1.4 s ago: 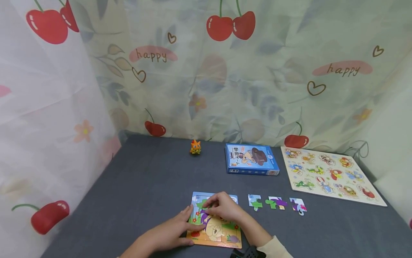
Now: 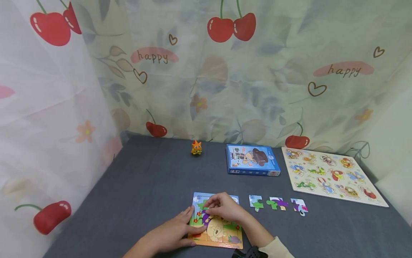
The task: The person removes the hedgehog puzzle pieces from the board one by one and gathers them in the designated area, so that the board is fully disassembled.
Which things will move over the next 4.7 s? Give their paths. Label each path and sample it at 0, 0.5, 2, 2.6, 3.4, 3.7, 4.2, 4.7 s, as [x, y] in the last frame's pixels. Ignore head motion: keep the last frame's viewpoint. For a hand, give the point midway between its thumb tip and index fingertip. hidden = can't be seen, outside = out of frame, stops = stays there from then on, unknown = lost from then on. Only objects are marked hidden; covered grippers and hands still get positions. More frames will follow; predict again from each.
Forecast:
puzzle piece with red flowers and purple spines: [202, 216] [204, 214] [235, 215] [240, 216] [251, 220] [256, 220] [260, 224] [259, 224]
right hand: [204, 206] [206, 204] [235, 205] [240, 205] [251, 209] [256, 210] [259, 212] [259, 219]

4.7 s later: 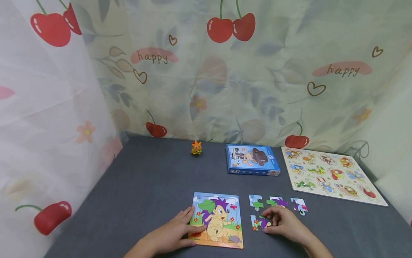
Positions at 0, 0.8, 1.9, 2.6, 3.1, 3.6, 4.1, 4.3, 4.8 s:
right hand: [259, 219] [261, 220] [253, 213] [225, 210] [219, 211] [219, 212] [220, 210] [221, 208] [220, 206]

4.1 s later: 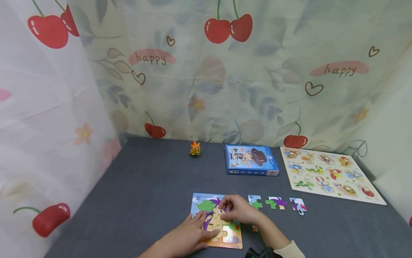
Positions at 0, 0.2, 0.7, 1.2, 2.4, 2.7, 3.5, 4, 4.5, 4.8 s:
puzzle piece with tan hedgehog body: [216, 216] [216, 216] [216, 217] [231, 213] [266, 219] [274, 218] [282, 224] stops
right hand: [219, 210] [219, 208] [219, 206] [232, 202] [265, 207] [273, 208] [280, 214] stops

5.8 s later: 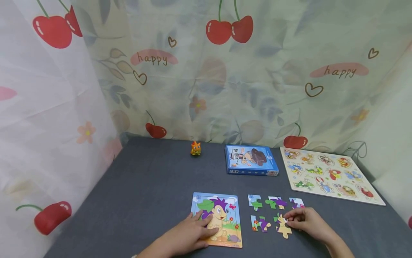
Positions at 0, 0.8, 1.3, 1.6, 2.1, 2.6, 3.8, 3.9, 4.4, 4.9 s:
puzzle piece with hedgehog paw, sky and flower: [230, 220] [230, 220] [230, 220] [230, 220] [230, 219] [230, 216] [263, 210] [266, 211] [285, 214] [298, 219]
left hand: [215, 235] [224, 236] stops
right hand: [282, 216] [249, 205] [232, 205] [226, 209] [226, 211] [227, 210] [260, 201] [263, 202] [282, 204] [296, 209]

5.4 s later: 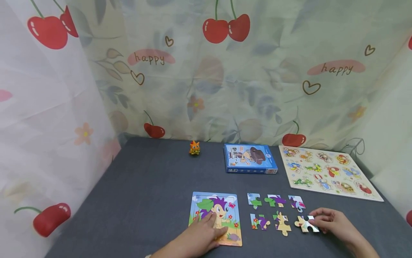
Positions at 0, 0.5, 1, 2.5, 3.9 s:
right hand: [304, 215] [304, 215] [304, 218] [273, 199] [204, 215]

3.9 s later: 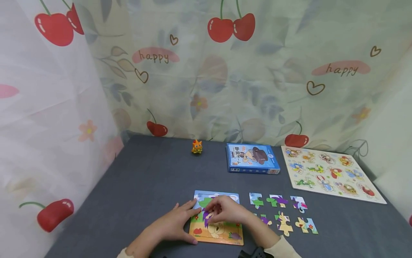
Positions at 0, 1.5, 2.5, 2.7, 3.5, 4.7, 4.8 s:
corner puzzle piece with red apple: [200, 231] [201, 230] [229, 228] [234, 228] [261, 239] [266, 247] [265, 247]
right hand: [206, 213] [202, 215] [228, 213] [234, 213] [257, 220] [264, 237] [265, 237]

